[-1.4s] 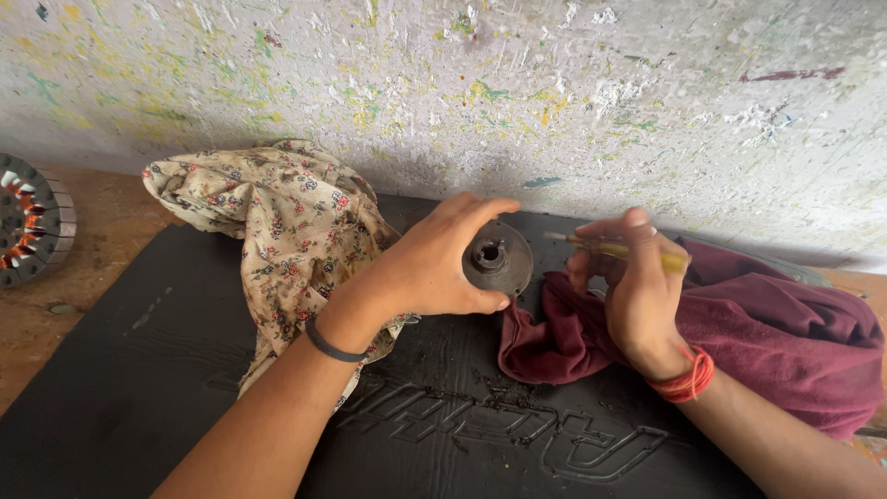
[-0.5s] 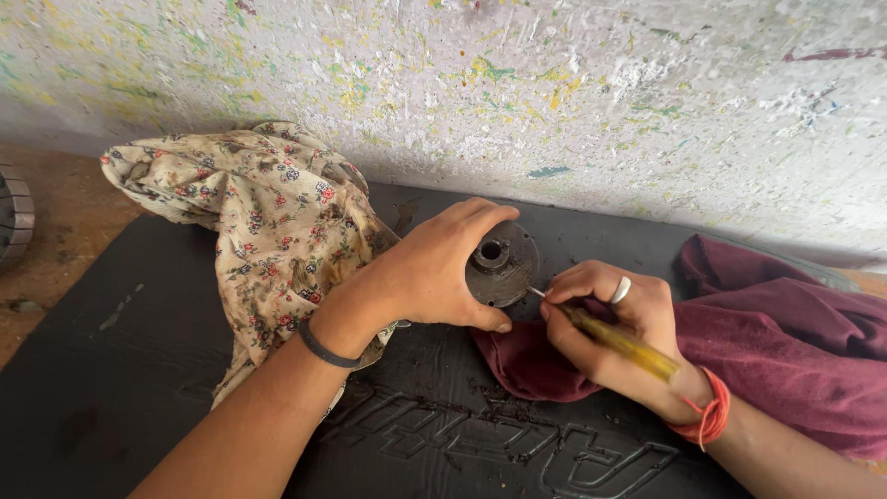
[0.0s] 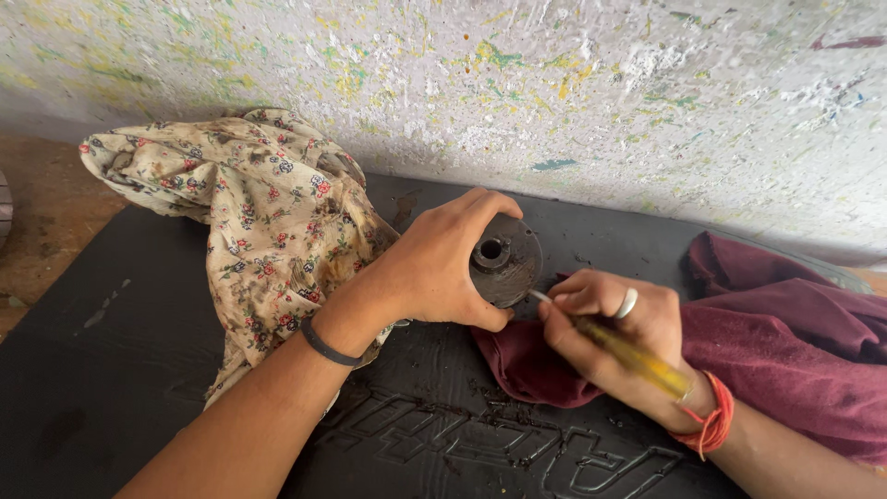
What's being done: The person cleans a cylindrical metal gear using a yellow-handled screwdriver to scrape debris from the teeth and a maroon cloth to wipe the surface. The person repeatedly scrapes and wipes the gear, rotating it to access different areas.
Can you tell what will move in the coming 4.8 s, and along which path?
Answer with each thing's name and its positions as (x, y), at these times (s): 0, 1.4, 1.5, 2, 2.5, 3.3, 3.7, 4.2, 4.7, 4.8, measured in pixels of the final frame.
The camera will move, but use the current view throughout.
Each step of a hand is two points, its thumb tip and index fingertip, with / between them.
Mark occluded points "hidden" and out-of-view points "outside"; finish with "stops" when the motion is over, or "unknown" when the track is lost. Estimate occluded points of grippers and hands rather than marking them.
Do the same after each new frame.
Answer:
yellow-handled screwdriver: (611, 344) (621, 340) (618, 337) (610, 316) (611, 318) (601, 343) (596, 338) (603, 346) (616, 334) (619, 325)
left hand: (505, 312)/(515, 212) (505, 314)/(522, 215) (506, 318)/(522, 215) (516, 314)/(528, 216) (512, 311)/(528, 219) (509, 313)/(529, 223) stops
right hand: (543, 307)/(567, 313) (553, 301)/(580, 302) (552, 301)/(571, 299) (549, 287)/(550, 277) (548, 289)/(553, 284) (534, 315)/(548, 309) (533, 318)/(540, 309) (539, 316)/(547, 308) (550, 300)/(558, 296) (550, 301)/(558, 300)

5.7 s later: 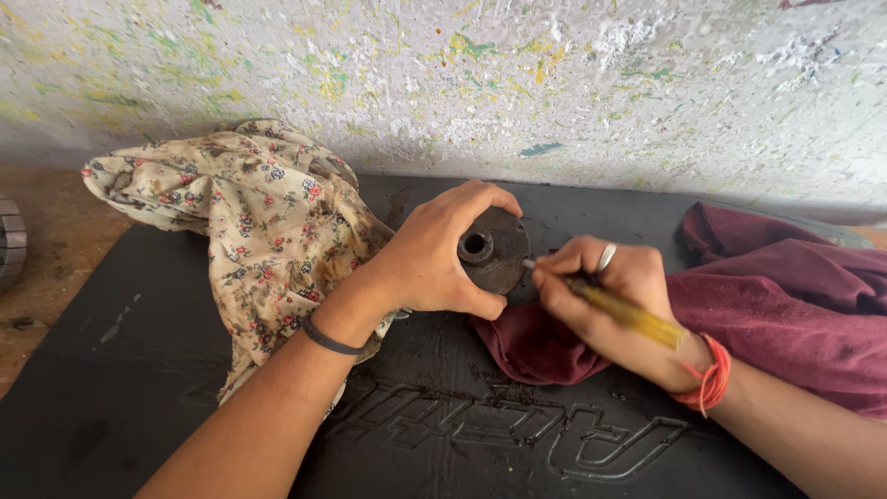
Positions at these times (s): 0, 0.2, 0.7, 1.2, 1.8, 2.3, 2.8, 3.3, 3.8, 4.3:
yellow-handled screwdriver: (607, 304) (611, 306) (615, 284) (601, 327) (606, 313) (595, 332) (619, 287) (600, 290) (578, 313) (569, 323)
right hand: (545, 276)/(547, 273) (544, 281)/(551, 280) (544, 262)/(547, 266) (532, 300)/(540, 296) (536, 287)/(548, 286) (526, 295)/(545, 294) (543, 265)/(553, 273) (533, 266)/(538, 270) (521, 288)/(530, 289) (506, 297)/(517, 289)

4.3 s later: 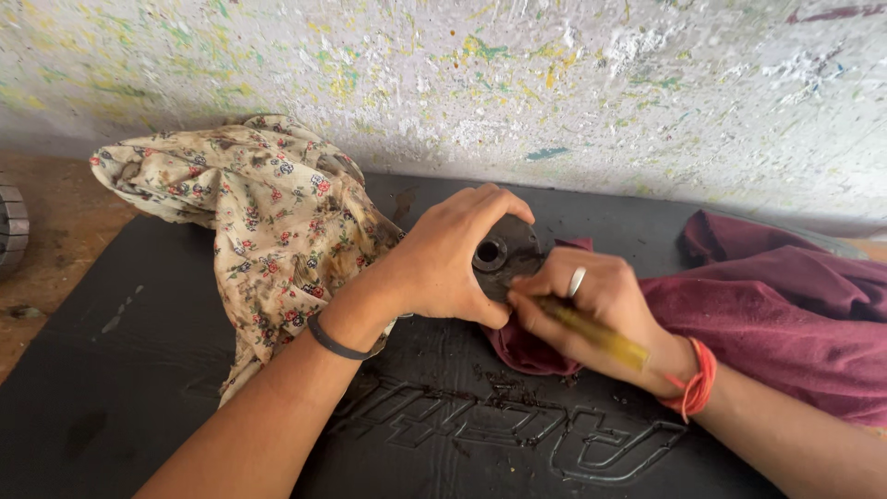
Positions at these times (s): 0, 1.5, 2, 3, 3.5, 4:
yellow-handled screwdriver: (578, 324) (588, 294) (630, 272) (587, 411) (632, 420) (640, 244)
left hand: (504, 302)/(522, 217) (509, 305)/(527, 222) (506, 315)/(529, 209) (442, 264)/(503, 198) (450, 249)/(503, 195) (518, 289)/(525, 177)
right hand: (515, 298)/(527, 290) (526, 272)/(534, 271) (558, 249)/(558, 244) (511, 367)/(494, 352) (529, 392)/(498, 367) (571, 250)/(571, 233)

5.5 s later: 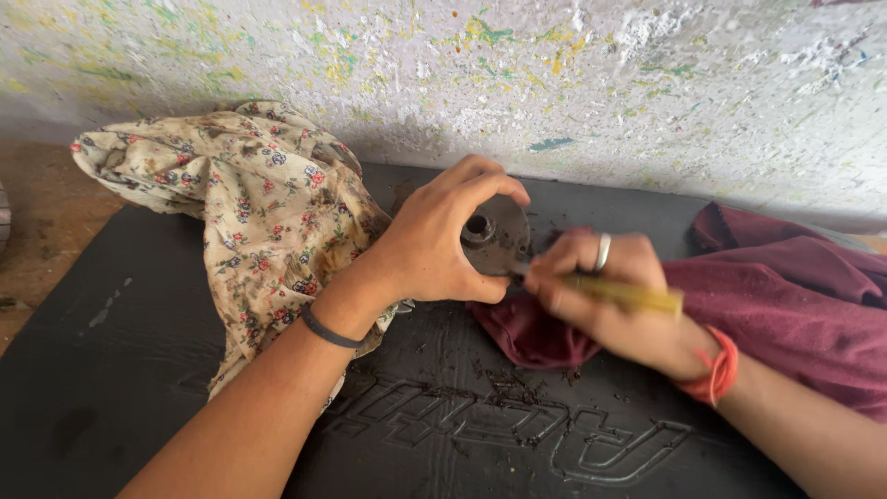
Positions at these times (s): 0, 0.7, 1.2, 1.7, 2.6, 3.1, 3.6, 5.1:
yellow-handled screwdriver: (600, 288) (598, 292) (595, 282) (610, 275) (602, 282) (608, 266) (596, 254) (582, 275)
left hand: (504, 278)/(520, 202) (500, 281)/(521, 213) (498, 281)/(522, 216) (501, 284)/(524, 219) (495, 294)/(528, 215) (488, 297)/(527, 210) (485, 295)/(530, 207) (487, 302)/(530, 216)
right hand: (534, 277)/(544, 272) (535, 276)/(556, 272) (543, 256)/(554, 252) (541, 255)/(552, 256) (530, 267)/(542, 267) (534, 263)/(543, 263) (531, 261)/(533, 255) (524, 256)/(525, 250)

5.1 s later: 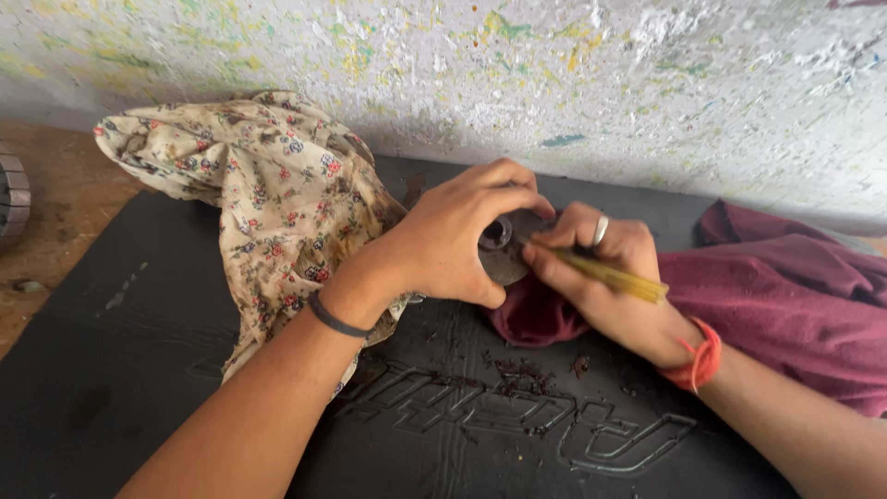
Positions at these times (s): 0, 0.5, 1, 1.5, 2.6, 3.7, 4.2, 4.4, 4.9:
round metal gear with hub: (506, 243) (509, 243) (508, 242) (508, 240) (513, 246) (488, 229) (482, 237) (485, 239) (491, 246)
yellow-handled screwdriver: (592, 269) (595, 252) (602, 259) (604, 262) (601, 273) (493, 442) (465, 490) stops
maroon cloth: (753, 291) (753, 291) (753, 291) (753, 291) (753, 291) (753, 291) (798, 274) (830, 281) (756, 301)
left hand: (496, 294)/(541, 210) (501, 294)/(545, 213) (502, 290)/(541, 212) (504, 288)/(541, 210) (504, 291)/(544, 214) (495, 222)/(506, 169) (487, 176)/(500, 174) (489, 177)/(505, 171) (470, 141)/(492, 151)
right hand: (535, 249)/(536, 243) (536, 250)/(538, 246) (536, 247)/(539, 244) (539, 243)/(542, 242) (538, 252)/(544, 253) (510, 491)/(478, 415) (598, 291)/(570, 263) (617, 225)/(590, 194) (545, 290)/(514, 258)

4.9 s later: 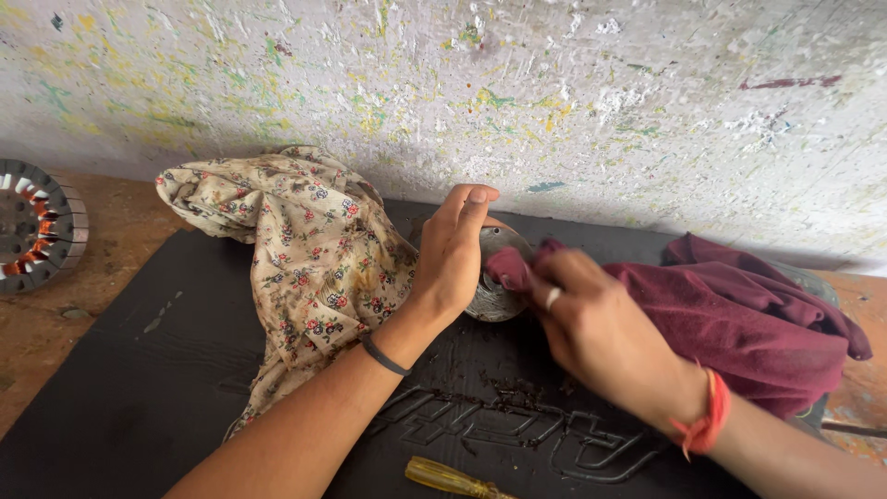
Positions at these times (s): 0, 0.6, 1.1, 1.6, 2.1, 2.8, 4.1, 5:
maroon cloth: (707, 319) (699, 326) (704, 345) (699, 310) (713, 312) (720, 307) (717, 321) (724, 320)
left hand: (476, 188)/(493, 195) (454, 201)/(473, 210) (474, 227)/(470, 224) (487, 224)/(470, 235) (489, 219)/(471, 242) (486, 214)/(468, 239) (483, 226)/(466, 233) (475, 211)/(463, 221)
right hand: (541, 315)/(514, 287) (520, 353)/(503, 332) (614, 251)/(638, 206) (568, 258)/(566, 238) (529, 274)/(512, 246) (544, 259)/(534, 243) (534, 266)/(520, 239) (529, 314)/(505, 296)

